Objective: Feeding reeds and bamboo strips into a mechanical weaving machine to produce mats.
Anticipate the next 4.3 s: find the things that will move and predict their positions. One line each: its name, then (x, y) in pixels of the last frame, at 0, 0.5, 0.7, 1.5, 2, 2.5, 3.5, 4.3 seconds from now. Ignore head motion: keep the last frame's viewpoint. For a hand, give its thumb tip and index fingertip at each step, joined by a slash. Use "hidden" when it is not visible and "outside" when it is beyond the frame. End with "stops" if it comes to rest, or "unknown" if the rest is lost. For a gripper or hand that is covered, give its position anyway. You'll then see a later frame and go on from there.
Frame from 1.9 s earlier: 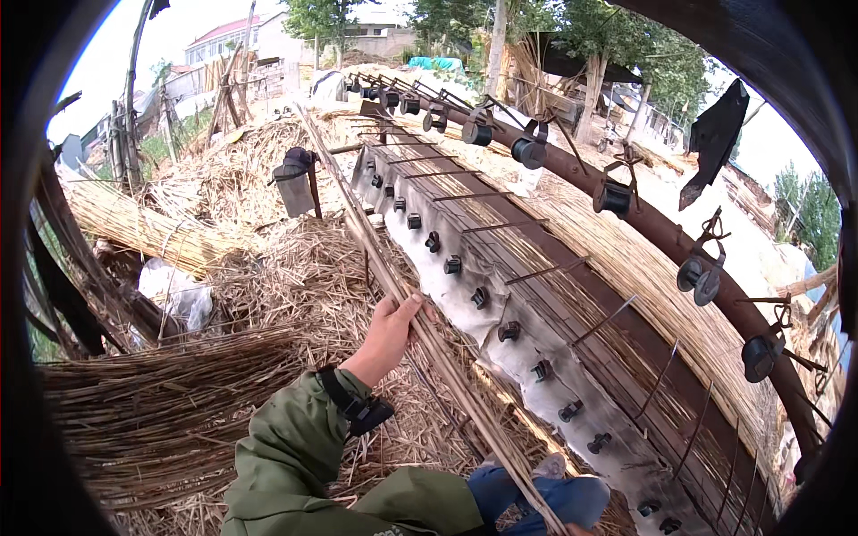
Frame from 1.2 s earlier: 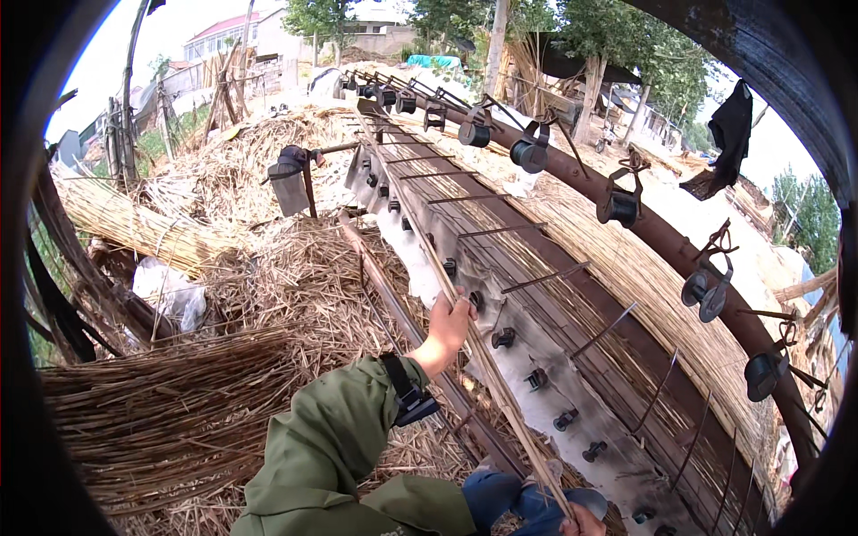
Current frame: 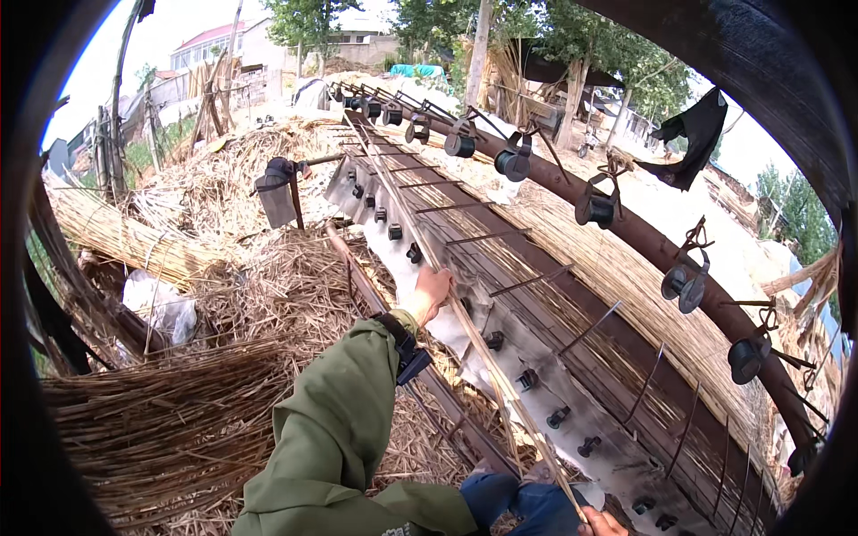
thin bunch of long reeds: (469, 328) (478, 328) (480, 336) (546, 409) (623, 360) (595, 317) (612, 330) (643, 355)
left hand: (447, 269)/(450, 270) (462, 279)/(463, 285) (463, 278)/(466, 286) (461, 241)/(466, 247) (550, 313)/(555, 299) (587, 357)/(618, 324) (601, 337)/(625, 322) (594, 341)/(614, 319)
right hand: (590, 526)/(590, 512) (615, 535)/(617, 521) (585, 521)/(591, 506) outside (688, 479)/(701, 466) (593, 504)/(595, 494) (600, 509)/(600, 502) (686, 441)/(699, 426)

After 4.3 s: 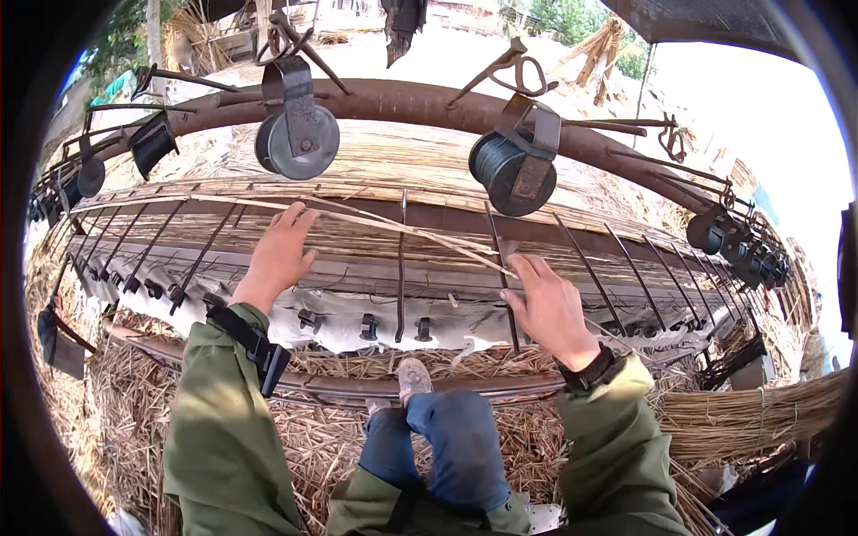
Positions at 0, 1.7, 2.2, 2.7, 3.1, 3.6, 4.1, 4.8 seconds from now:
thin bunch of long reeds: (382, 224) (400, 219) hidden hidden hidden hidden hidden hidden
single thick pale reed: hidden hidden hidden outside (685, 449) (657, 382) (664, 310) (662, 288)
left hand: (311, 254)/(314, 213) (292, 238)/(290, 208) unknown
right hand: (512, 293)/(517, 266) (475, 286)/(476, 279) (597, 531)/(598, 532) outside (673, 470)/(682, 464) (637, 381)/(645, 363) (668, 317)/(665, 300) (660, 292)/(658, 290)

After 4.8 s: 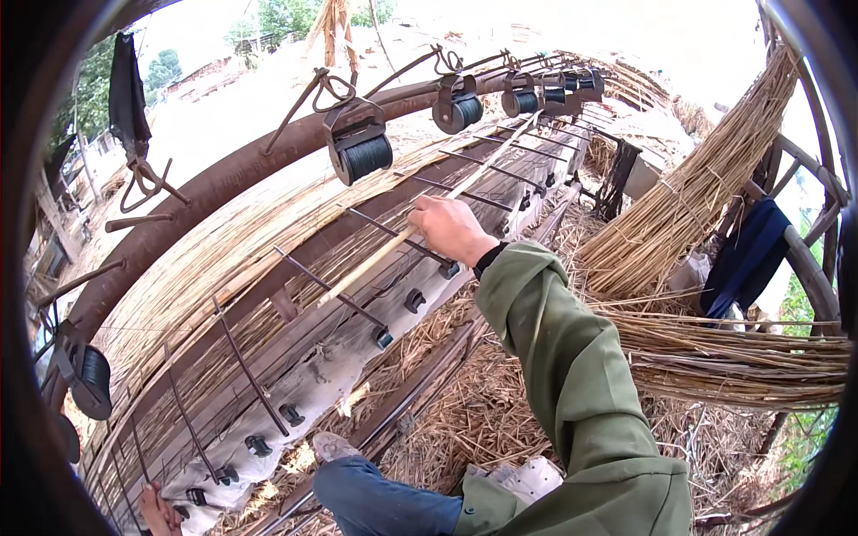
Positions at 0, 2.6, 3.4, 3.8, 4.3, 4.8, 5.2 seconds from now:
small bunch of yellow reeds: hidden (710, 288) (416, 509) (262, 497) (188, 508) (235, 516) (432, 484)
leafy reeds with fluffy plume: hidden hidden hidden hidden (159, 387) (249, 289) (766, 391)
left hand: (143, 483)/(151, 499) (134, 477)/(142, 471) (429, 531)/(408, 504) (416, 504)/(412, 482) (410, 490)/(404, 463) (404, 490)/(408, 478) (390, 491)/(391, 483)
right hand: (426, 227)/(423, 226) (653, 340)/(653, 339) (491, 483)/(491, 458) (501, 462)/(495, 451) (502, 438)/(495, 414) (543, 409)/(541, 398) (766, 390)/(761, 381)

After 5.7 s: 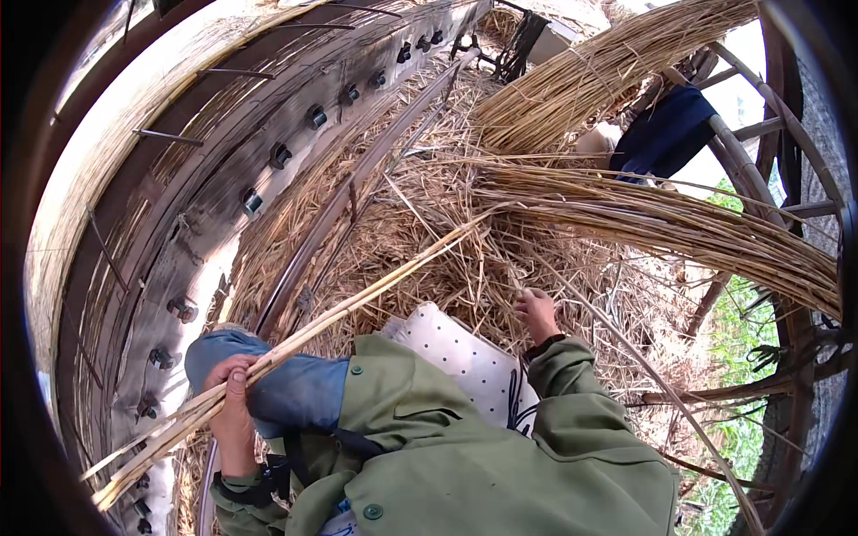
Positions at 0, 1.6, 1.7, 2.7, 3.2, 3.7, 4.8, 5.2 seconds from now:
small bunch of yellow reeds: (295, 343) outside outside (281, 375) (296, 374) (276, 361) (207, 463) (234, 452)
single yellow reed: hidden hidden hidden hidden hidden hidden (221, 165) (228, 236)
left hand: (240, 370)/(244, 364) (203, 530)/(199, 518) (204, 530)/(200, 518) outside/(196, 531) outside outside/(178, 523) (153, 505)/(155, 488) (177, 514)/(168, 493)
right hand: (525, 290)/(522, 291) (130, 188)/(103, 196) (132, 178)/(105, 186) (261, 467)/(223, 449) (267, 470)/(247, 460) (251, 454)/(230, 442) (175, 276)/(157, 260) (192, 377)/(177, 363)

